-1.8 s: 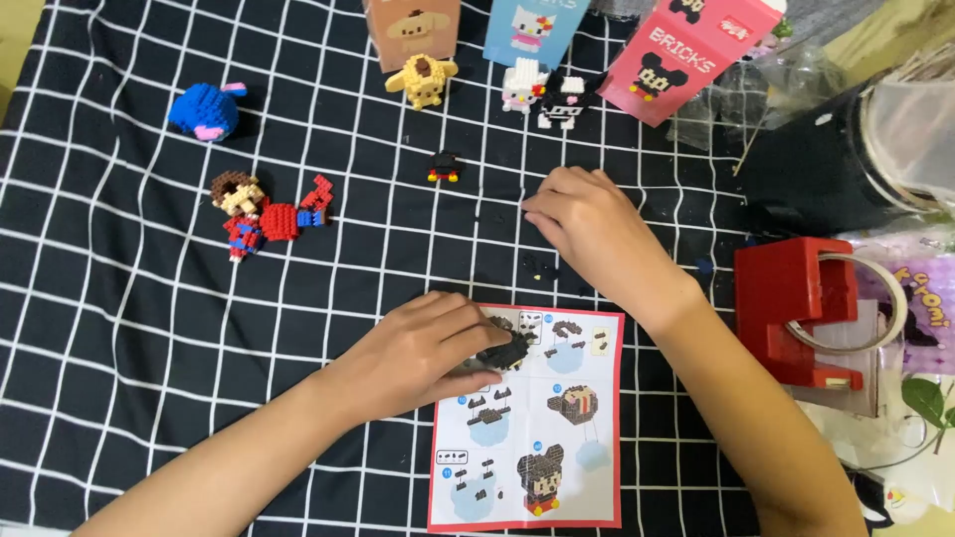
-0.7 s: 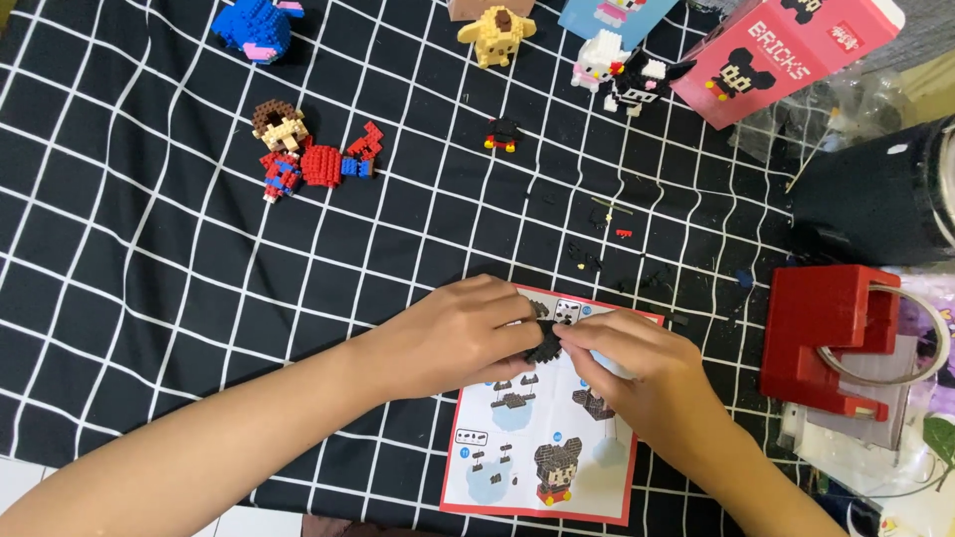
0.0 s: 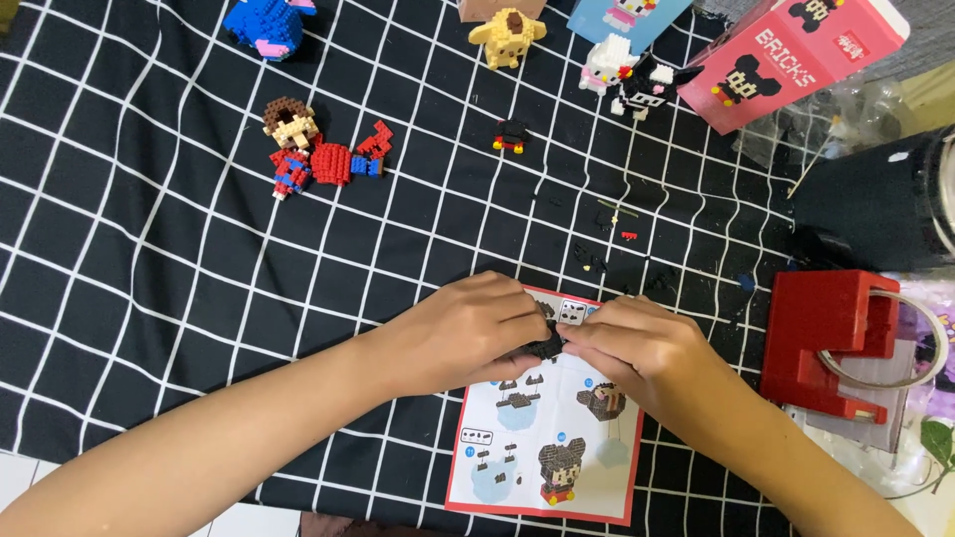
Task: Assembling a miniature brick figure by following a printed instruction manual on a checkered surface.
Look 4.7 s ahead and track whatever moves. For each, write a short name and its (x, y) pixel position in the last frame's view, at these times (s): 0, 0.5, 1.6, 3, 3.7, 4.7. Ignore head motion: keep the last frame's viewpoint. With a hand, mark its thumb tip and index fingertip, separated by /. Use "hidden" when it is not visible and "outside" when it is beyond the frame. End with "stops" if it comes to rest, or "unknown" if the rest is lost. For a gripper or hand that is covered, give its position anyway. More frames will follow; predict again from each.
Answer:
left hand: (540, 363)/(542, 337) (539, 352)/(546, 331) (539, 354)/(549, 335) (541, 358)/(552, 340) (547, 362)/(550, 339) (553, 346)/(558, 327)
right hand: (571, 354)/(556, 325) (580, 339)/(562, 329) (577, 348)/(565, 334) (576, 339)/(571, 345) stops

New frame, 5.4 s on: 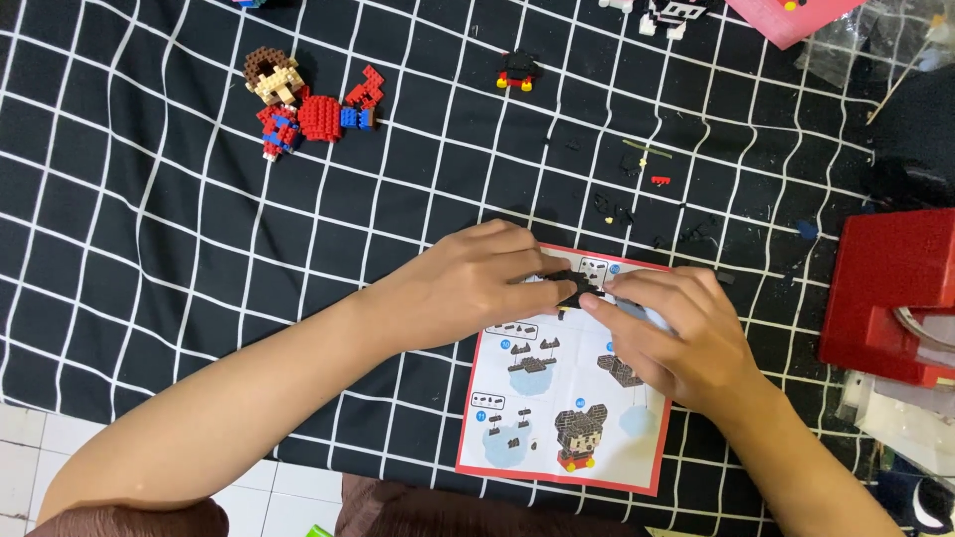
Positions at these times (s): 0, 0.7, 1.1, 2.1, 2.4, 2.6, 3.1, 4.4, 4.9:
black and cream brick figure head: (569, 288) (576, 300) (567, 302) (563, 291) (554, 276) (549, 274) (550, 287) (562, 278) (562, 307)
left hand: (560, 309)/(563, 295) (561, 308)/(591, 276) (557, 318)/(592, 271) (548, 312)/(583, 263) (546, 303)/(578, 253) (549, 300)/(579, 251) (549, 304)/(577, 270) (539, 287)/(565, 243) (549, 350)/(573, 273)
right hand: (616, 323)/(590, 305) (631, 303)/(603, 295) (644, 288)/(635, 254) (640, 185)/(641, 186) (595, 269)/(581, 274) (581, 274)/(572, 279) (589, 286)/(582, 288) (630, 287)/(579, 256) (589, 333)/(588, 279)

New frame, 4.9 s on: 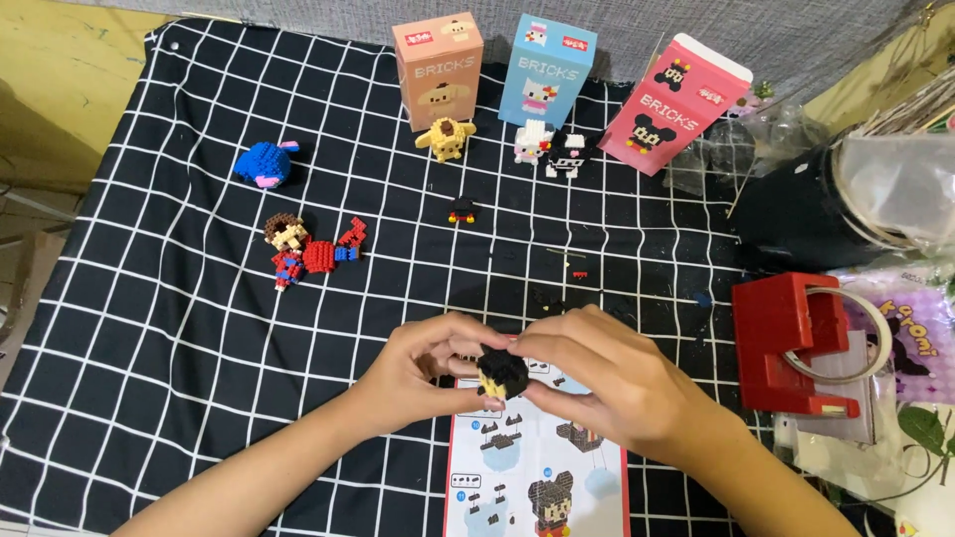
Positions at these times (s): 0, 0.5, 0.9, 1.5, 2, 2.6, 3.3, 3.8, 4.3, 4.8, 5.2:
black and cream brick figure head: (501, 373) (503, 396) (490, 385) (488, 404) (486, 393) (482, 390) (496, 389) (567, 391) (544, 378) (534, 385) (525, 383)
left hand: (498, 409)/(507, 347) (497, 399)/(509, 365) (494, 401)/(498, 362) (482, 431)/(495, 391) (481, 411)/(497, 380) (479, 408)/(491, 375) (492, 408)/(496, 397) (496, 407)/(506, 381) (483, 440)/(516, 349) (485, 435)/(517, 344) (488, 396)/(516, 350)
right hand: (524, 391)/(512, 348) (518, 403)/(520, 377) (510, 396)/(514, 363) (503, 416)/(507, 399) (507, 400)/(504, 382) (501, 396)/(499, 381) (527, 460)/(505, 365) (582, 423)/(574, 373) (564, 402)/(550, 366) (555, 408)/(551, 377) (552, 409)/(542, 393)

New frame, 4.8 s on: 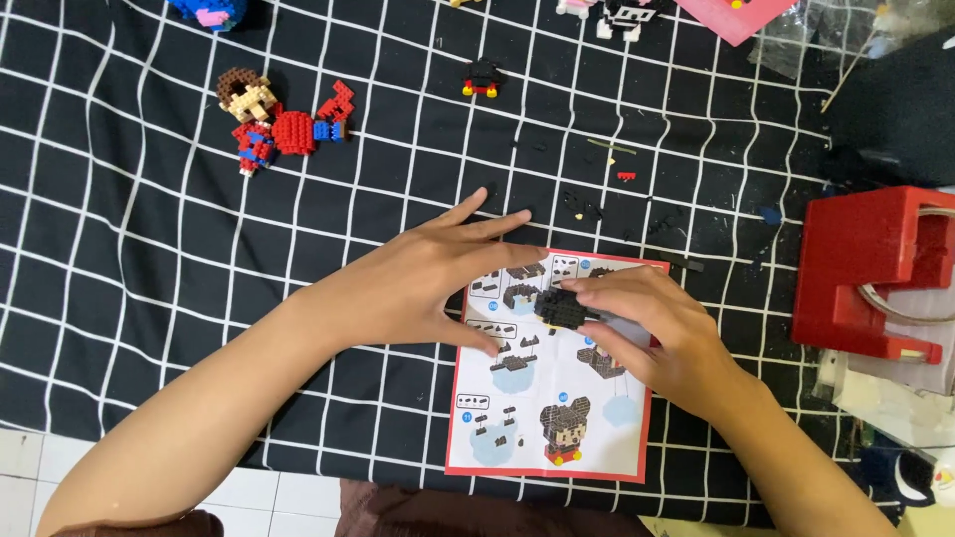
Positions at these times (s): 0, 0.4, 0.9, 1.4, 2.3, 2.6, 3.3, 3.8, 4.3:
black and cream brick figure head: (561, 307) (549, 304) (552, 303) (549, 303) (545, 304) (545, 305) (549, 305) (563, 288) (560, 290)
left hand: (497, 360)/(545, 257) (504, 317)/(543, 265) (514, 313)/(535, 296) (517, 311)/(536, 305) (519, 314)/(537, 308) (526, 309)/(544, 285) (458, 214)/(451, 210) (450, 187)/(457, 173) (497, 271)/(491, 265)
right hand: (580, 333)/(581, 298) (575, 332)/(566, 315) (576, 328)/(580, 303) (586, 314)/(567, 306) (582, 322)/(560, 312) (587, 313)/(567, 308) (586, 316)/(574, 307) (593, 307)/(591, 290) (624, 222)/(605, 215)

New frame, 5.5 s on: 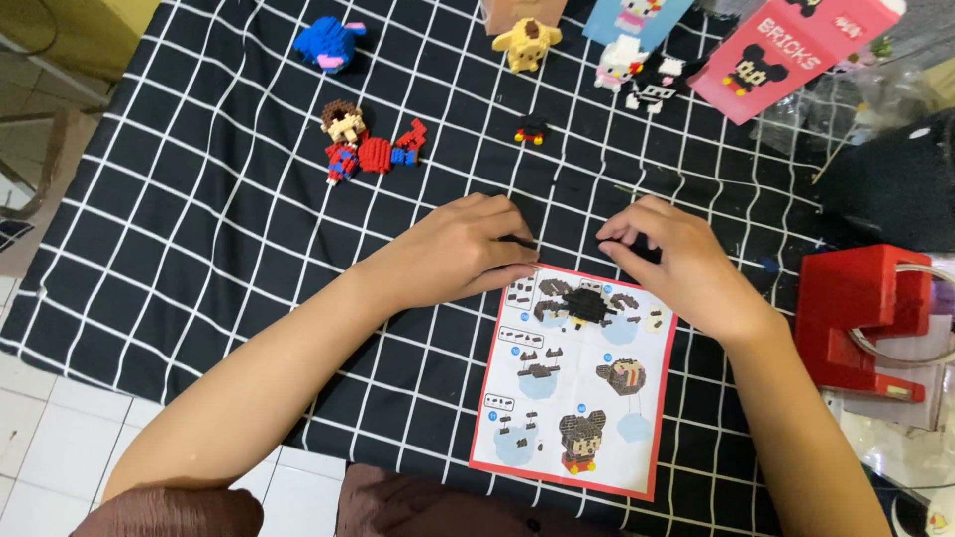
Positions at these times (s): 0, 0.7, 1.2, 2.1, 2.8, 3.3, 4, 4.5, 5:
black and cream brick figure head: (585, 306) (585, 306) (585, 306) (585, 303) (559, 296) (548, 291) (532, 293) (527, 289) (538, 245)
tiny black brick: (525, 243) (552, 264) (574, 281) hidden (579, 264) (572, 256) (555, 267) (543, 264) (557, 247)
left hand: (536, 275)/(527, 263) (542, 264)/(542, 253) (571, 292)/(579, 279) (566, 309)/(571, 292) (559, 259)/(570, 264) (554, 264)/(568, 244) (538, 250)/(566, 249) (530, 232)/(542, 261) (528, 218)/(560, 213)
right hand: (610, 250)/(607, 239) (603, 253)/(589, 245) (585, 289)/(579, 269) (592, 291)/(576, 281) (596, 283)/(592, 267) (584, 277)/(588, 261) (568, 285)/(571, 271) (552, 278)/(558, 262) (570, 254)/(575, 236)

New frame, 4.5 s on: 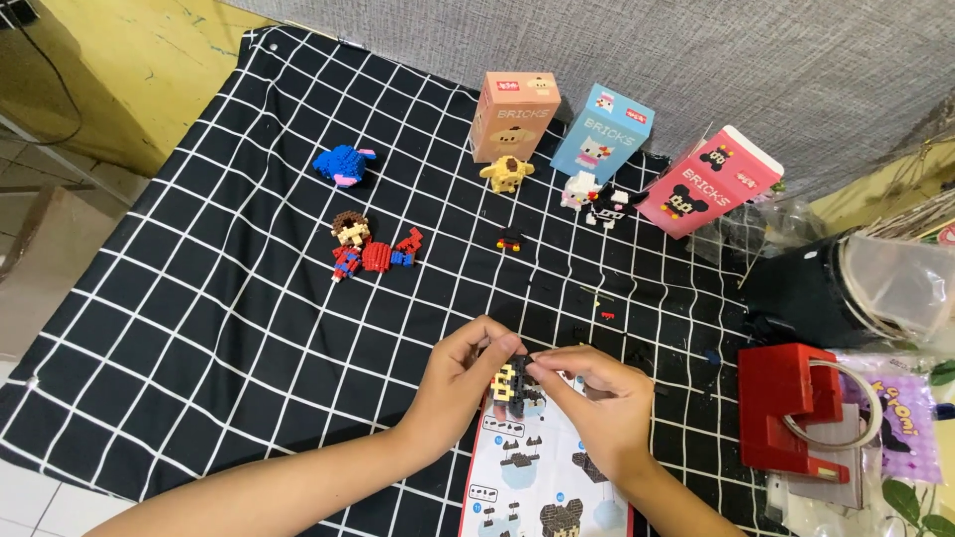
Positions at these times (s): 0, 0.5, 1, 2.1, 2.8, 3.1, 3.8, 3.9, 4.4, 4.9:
black and cream brick figure head: (510, 385) (519, 345) (529, 359) (528, 370) (534, 358) (545, 366) (520, 341) (517, 334) (528, 340) (528, 348)
tiny black brick: (524, 362) (535, 347) (559, 353) (552, 358) (555, 349) hidden hidden hidden hidden hidden
left hand: (514, 336)/(523, 360) (512, 324)/(537, 318) (546, 383)/(554, 331) (547, 400)/(553, 349) (548, 385)/(556, 335) (547, 392)/(557, 336) (524, 366)/(516, 323) (522, 355)/(515, 320) (532, 361)/(536, 319) (525, 371)/(531, 331)
right hand: (531, 375)/(537, 361) (546, 353)/(550, 338) (560, 369)/(574, 358) (556, 369)/(566, 365) (563, 363)/(575, 337) (609, 354)/(598, 327) (647, 349)/(635, 353) (648, 351)/(634, 354) (605, 349)/(592, 346) (591, 359)/(591, 357)

